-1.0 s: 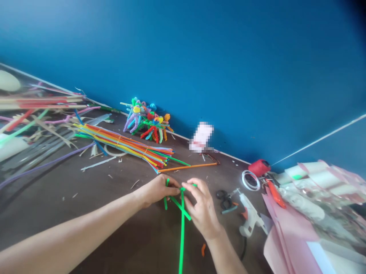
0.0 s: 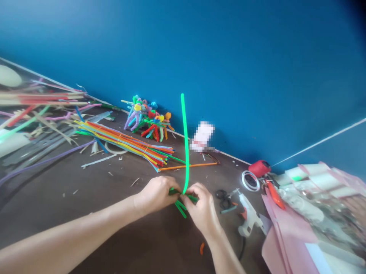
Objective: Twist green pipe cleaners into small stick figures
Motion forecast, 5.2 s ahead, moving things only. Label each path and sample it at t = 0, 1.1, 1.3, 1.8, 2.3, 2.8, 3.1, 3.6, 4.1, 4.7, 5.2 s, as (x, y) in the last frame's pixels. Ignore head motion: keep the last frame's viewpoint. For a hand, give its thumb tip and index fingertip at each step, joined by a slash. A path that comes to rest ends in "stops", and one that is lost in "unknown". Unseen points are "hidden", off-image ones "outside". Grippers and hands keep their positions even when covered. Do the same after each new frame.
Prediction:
green pipe cleaner stick figure: (183, 196) (189, 201) (190, 204) (184, 187) (182, 193) (186, 203) (186, 203) (187, 204) (182, 189) (182, 197) (186, 203)
left hand: (176, 195)/(181, 195) (184, 204)/(178, 207) (184, 204)/(184, 207) (183, 185)/(182, 188) (178, 188)/(178, 192) (181, 202)/(179, 205) (181, 204)/(179, 204) (183, 204)/(182, 206) (179, 184)/(179, 188) (180, 197)/(179, 197) (183, 202)/(180, 203)
right hand: (184, 194)/(185, 198) (187, 197)/(191, 198) (189, 195)/(192, 196) (186, 191)/(184, 192) (184, 199)/(178, 201) (186, 195)/(186, 198) (185, 195)/(188, 197) (187, 192)/(191, 196) (184, 194)/(181, 195) (187, 192)/(184, 193) (187, 194)/(190, 194)

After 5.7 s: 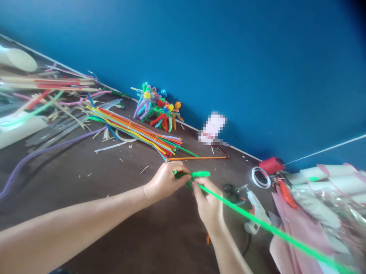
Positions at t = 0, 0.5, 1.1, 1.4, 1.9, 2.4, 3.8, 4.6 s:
green pipe cleaner stick figure: (192, 179) (189, 179) (191, 186) (190, 187) (196, 188) (189, 181) (197, 195) (193, 179)
left hand: (190, 175)/(189, 178) (185, 176)/(188, 180) (187, 184)/(187, 185) (188, 186)/(184, 187) (192, 184)/(193, 186) (186, 176)/(186, 180) (193, 192)/(190, 193) (191, 176)/(192, 177)
right hand: (194, 183)/(191, 185) (193, 187)/(188, 188) (196, 186)/(192, 185) (196, 185)/(194, 189) (198, 183)/(198, 188) (192, 186)/(187, 185) (198, 186)/(200, 187) (196, 182)/(192, 185)

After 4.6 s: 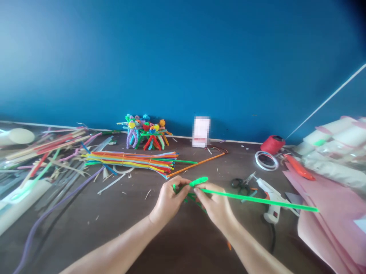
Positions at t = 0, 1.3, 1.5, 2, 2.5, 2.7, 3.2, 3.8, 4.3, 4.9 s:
green pipe cleaner stick figure: (193, 187) (194, 178) (200, 175) (200, 180) (195, 177) (196, 173) (200, 177) (195, 172) (194, 172) (201, 253)
left hand: (190, 186)/(192, 186) (173, 175)/(193, 176) (186, 182)/(200, 182) (198, 196)/(195, 192) (193, 186)/(194, 191) (192, 187)/(192, 192) (193, 190)/(194, 194) (190, 183)/(192, 193) (187, 184)/(187, 193) (186, 238)/(191, 239)
right hand: (195, 190)/(193, 194) (201, 189)/(201, 190) (202, 185)/(204, 189) (194, 189)/(200, 196) (195, 185)/(195, 191) (194, 184)/(193, 190) (195, 187)/(194, 191) (197, 186)/(194, 187) (195, 185)/(193, 189) (196, 203)/(195, 204)

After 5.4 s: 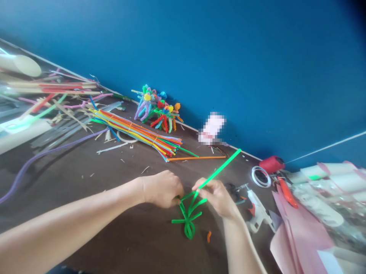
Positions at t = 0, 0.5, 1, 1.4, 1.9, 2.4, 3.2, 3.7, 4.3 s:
green pipe cleaner stick figure: (188, 213) (194, 203) (196, 186) (197, 174) (193, 176) (191, 166) (193, 160) (198, 161) (200, 172)
left hand: (179, 201)/(177, 203) (183, 194)/(180, 196) (186, 186)/(182, 187) (187, 185)/(185, 187) (185, 178)/(183, 182) (188, 167)/(184, 175) (188, 167)/(189, 173) (189, 167)/(183, 173) (192, 171)/(190, 182)
right hand: (197, 190)/(192, 189) (207, 191)/(198, 174) (206, 182)/(214, 167) (193, 183)/(192, 175) (197, 185)/(189, 181) (197, 185)/(190, 175) (200, 177)/(194, 172) (203, 176)/(196, 172) (199, 178)/(195, 180)

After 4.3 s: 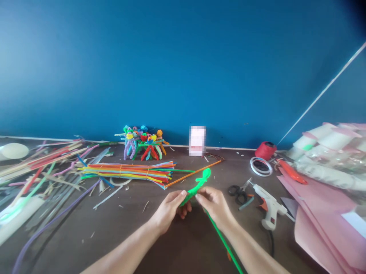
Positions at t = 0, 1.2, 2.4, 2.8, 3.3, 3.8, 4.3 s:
green pipe cleaner stick figure: (196, 189) (198, 190) (193, 209) (190, 205) (191, 206) (188, 200) (188, 201)
left hand: (187, 191)/(190, 202) (183, 196)/(182, 193) (194, 206)/(191, 207) (191, 199)/(187, 203) (194, 204)/(190, 209) (190, 195)/(187, 197) (191, 196)/(188, 198)
right hand: (196, 195)/(194, 198) (197, 199)/(200, 205) (197, 202)/(198, 208) (195, 201)/(191, 195) (194, 198)/(192, 196) (201, 194)/(197, 194) (200, 198)/(195, 198)

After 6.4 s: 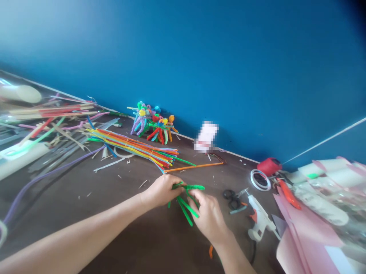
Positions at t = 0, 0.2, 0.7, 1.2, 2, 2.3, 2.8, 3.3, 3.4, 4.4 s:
green pipe cleaner stick figure: (184, 193) (184, 195) (188, 204) (186, 195) (186, 197) (185, 200) (188, 197) stops
left hand: (182, 189)/(186, 190) (180, 190)/(184, 192) (187, 202)/(187, 204) (187, 190)/(190, 189) (186, 193)/(187, 194) (184, 197)/(186, 200) (186, 195)/(184, 198) (189, 196)/(187, 198) (189, 196)/(188, 199) (189, 195)/(188, 195)
right hand: (191, 199)/(186, 197) (191, 202)/(185, 200) (192, 195)/(192, 199) (189, 193)/(193, 207) (186, 201)/(188, 197) (187, 201)/(188, 198) (187, 195)/(195, 199) (192, 192)/(195, 189) (193, 192)/(197, 188) (190, 199)/(188, 189)

